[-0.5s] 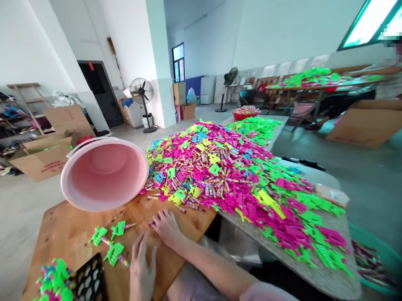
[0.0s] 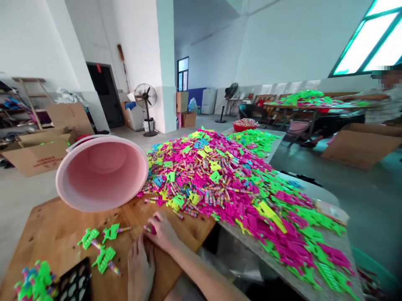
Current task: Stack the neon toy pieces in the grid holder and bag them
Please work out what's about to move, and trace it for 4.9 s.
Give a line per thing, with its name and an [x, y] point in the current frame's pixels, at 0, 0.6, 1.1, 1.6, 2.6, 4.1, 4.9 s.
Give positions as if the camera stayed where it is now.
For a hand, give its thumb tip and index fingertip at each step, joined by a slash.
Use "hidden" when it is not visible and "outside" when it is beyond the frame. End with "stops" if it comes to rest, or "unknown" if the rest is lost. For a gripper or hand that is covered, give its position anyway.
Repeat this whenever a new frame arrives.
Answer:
magenta plastic toy gun: [151, 228] [145, 243] [153, 240] [147, 253] [137, 274] [140, 272] [141, 275]
small candy tube: hidden hidden [158, 212] [160, 219] [156, 261] [158, 264] [160, 256]
left hand: [148, 245]/[143, 233] [140, 252]/[125, 237] [165, 253]/[153, 235] [141, 248]/[146, 245] [142, 274]/[140, 268] [144, 275]/[145, 267] [146, 275]/[147, 266]
right hand: [146, 231]/[148, 222] [147, 239]/[137, 234] [159, 217]/[157, 216] [161, 217]/[163, 215] [146, 260]/[155, 259] [150, 267]/[153, 265] [149, 260]/[154, 257]

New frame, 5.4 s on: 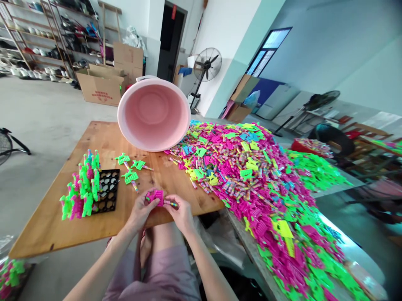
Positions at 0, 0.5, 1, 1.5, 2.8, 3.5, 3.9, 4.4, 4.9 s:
magenta plastic toy gun: [156, 197] [157, 201] [158, 200] [158, 203] [159, 200] [141, 175] stops
green plastic toy gun: hidden hidden hidden hidden [200, 173] [202, 172] [181, 184] [160, 196] [159, 198]
small candy tube: [171, 203] [172, 200] [170, 196] hidden hidden [150, 173] stops
small candy tube: hidden hidden hidden hidden hidden hidden [189, 182] [173, 193] [171, 194]
left hand: [160, 200]/[159, 189] [161, 198]/[162, 196] [163, 201]/[163, 199] [163, 200]/[161, 200] [164, 195]/[162, 198] [157, 186]/[155, 176] [166, 191]/[163, 177] [160, 190]/[156, 191] [162, 197]/[158, 194]
right hand: [164, 204]/[164, 201] [167, 200]/[167, 198] [173, 196]/[167, 196] [157, 214]/[167, 197] [155, 211]/[166, 202] [198, 175]/[197, 173] [183, 182]/[181, 179] [171, 192]/[175, 190] [174, 195]/[166, 192]

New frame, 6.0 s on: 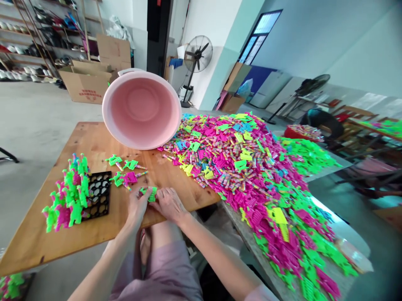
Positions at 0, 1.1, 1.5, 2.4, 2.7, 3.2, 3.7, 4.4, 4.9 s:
green plastic toy gun: [150, 194] [128, 178] stops
yellow plastic toy gun: [187, 169] [158, 190] [154, 195] [151, 199] [152, 200] [149, 201] [150, 194] [146, 194] [145, 192]
small candy tube: hidden hidden [180, 165] [160, 191] [161, 193] hidden hidden [155, 196] hidden
left hand: [152, 188]/[151, 190] [161, 186]/[158, 187] [159, 195]/[156, 193] [155, 197]/[153, 198] [156, 198]/[153, 199] [152, 196]/[150, 199] [154, 190]/[151, 192] [152, 189]/[149, 186] [150, 186]/[147, 185]

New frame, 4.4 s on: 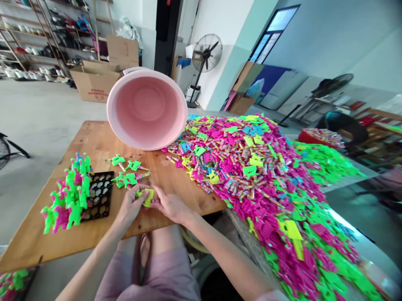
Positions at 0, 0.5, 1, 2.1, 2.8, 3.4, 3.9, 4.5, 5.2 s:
yellow plastic toy gun: [146, 197] [146, 196] hidden [131, 177] [131, 177] [131, 177] [131, 177] [131, 177] hidden
magenta plastic toy gun: hidden hidden hidden [148, 203] [146, 211] [146, 213] [144, 212] [143, 203] [127, 173]
small candy tube: hidden hidden hidden [163, 197] [160, 203] [160, 206] [157, 203] [147, 189] [137, 176]
left hand: [153, 193]/[150, 190] [151, 189]/[148, 188] [147, 176]/[147, 168] [151, 206]/[146, 201] [149, 210]/[150, 205] [147, 213]/[150, 210] [147, 209]/[147, 210] [147, 197]/[148, 198] [161, 176]/[161, 173]
right hand: [150, 204]/[152, 186] [156, 190]/[156, 182] [172, 172]/[167, 170] [165, 201]/[160, 197] [161, 207]/[151, 202] [163, 207]/[155, 205] [145, 222]/[156, 206] [142, 214]/[153, 205] [170, 180]/[169, 177]

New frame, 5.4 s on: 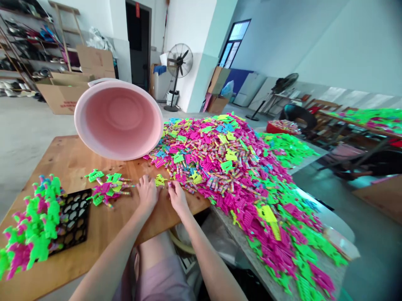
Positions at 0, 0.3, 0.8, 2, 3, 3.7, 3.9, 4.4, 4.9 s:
yellow plastic toy gun: [161, 180] [158, 190] [134, 220] [129, 216] [107, 178] stops
magenta plastic toy gun: hidden hidden hidden hidden [144, 199] [127, 205] [124, 214] [117, 225] [122, 227]
small candy tube: [171, 185] [169, 189] [152, 208] hidden hidden hidden hidden hidden hidden
small candy tube: hidden hidden hidden hidden hidden [151, 182] [143, 204] [134, 215] [137, 212]
left hand: [160, 184]/[158, 184] [157, 191]/[152, 190] [139, 219]/[135, 211] [134, 213]/[132, 215] [145, 185]/[142, 182] [132, 204]/[122, 199] [130, 215]/[124, 204] [124, 226]/[122, 225] [129, 227]/[125, 225]
right hand: [170, 185]/[168, 184] [166, 191]/[164, 187] [154, 210]/[146, 208] [125, 231]/[140, 213] [151, 194]/[144, 182] [154, 181]/[150, 179] [142, 208]/[137, 203] [136, 215]/[128, 216] [123, 241]/[136, 217]

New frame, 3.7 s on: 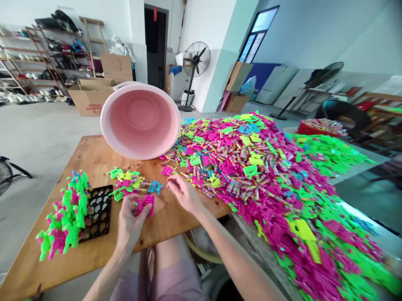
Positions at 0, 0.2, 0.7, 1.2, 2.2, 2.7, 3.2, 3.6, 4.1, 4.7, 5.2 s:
magenta plastic toy gun: [145, 204] [142, 215] [128, 233] [133, 232] [131, 240] [133, 240] [135, 233] [138, 224] [128, 186] [131, 168] [131, 168]
blue plastic toy gun: [155, 187] [155, 187] [155, 187] [155, 187] [155, 187] [155, 187] [155, 187] [155, 187] [155, 187] [158, 192] [152, 200]
magenta plastic toy gun: [168, 171] [168, 171] [168, 171] [168, 171] [168, 171] [168, 171] [168, 171] [168, 171] [168, 171] [174, 191] [177, 196]
small candy tube: [168, 183] [161, 205] [154, 215] [155, 212] [158, 217] [161, 218] [159, 213] [152, 198] [145, 184] hidden hidden
left hand: [151, 204]/[141, 197] [149, 214]/[143, 203] [144, 225]/[141, 224] [149, 227]/[144, 224] [147, 230]/[144, 230] [150, 229]/[147, 230] [151, 228]/[148, 223] [152, 223]/[149, 219] [136, 186]/[130, 180] [166, 205]/[166, 196] [154, 202]/[154, 200]
right hand: [171, 182]/[168, 179] [161, 209]/[156, 203] [156, 216]/[148, 215] [142, 239]/[155, 217] [143, 241]/[161, 221] [144, 246]/[162, 220] [144, 236]/[160, 216] [145, 235]/[160, 216] [156, 196]/[159, 183] [177, 191]/[173, 187] [173, 185]/[173, 181]

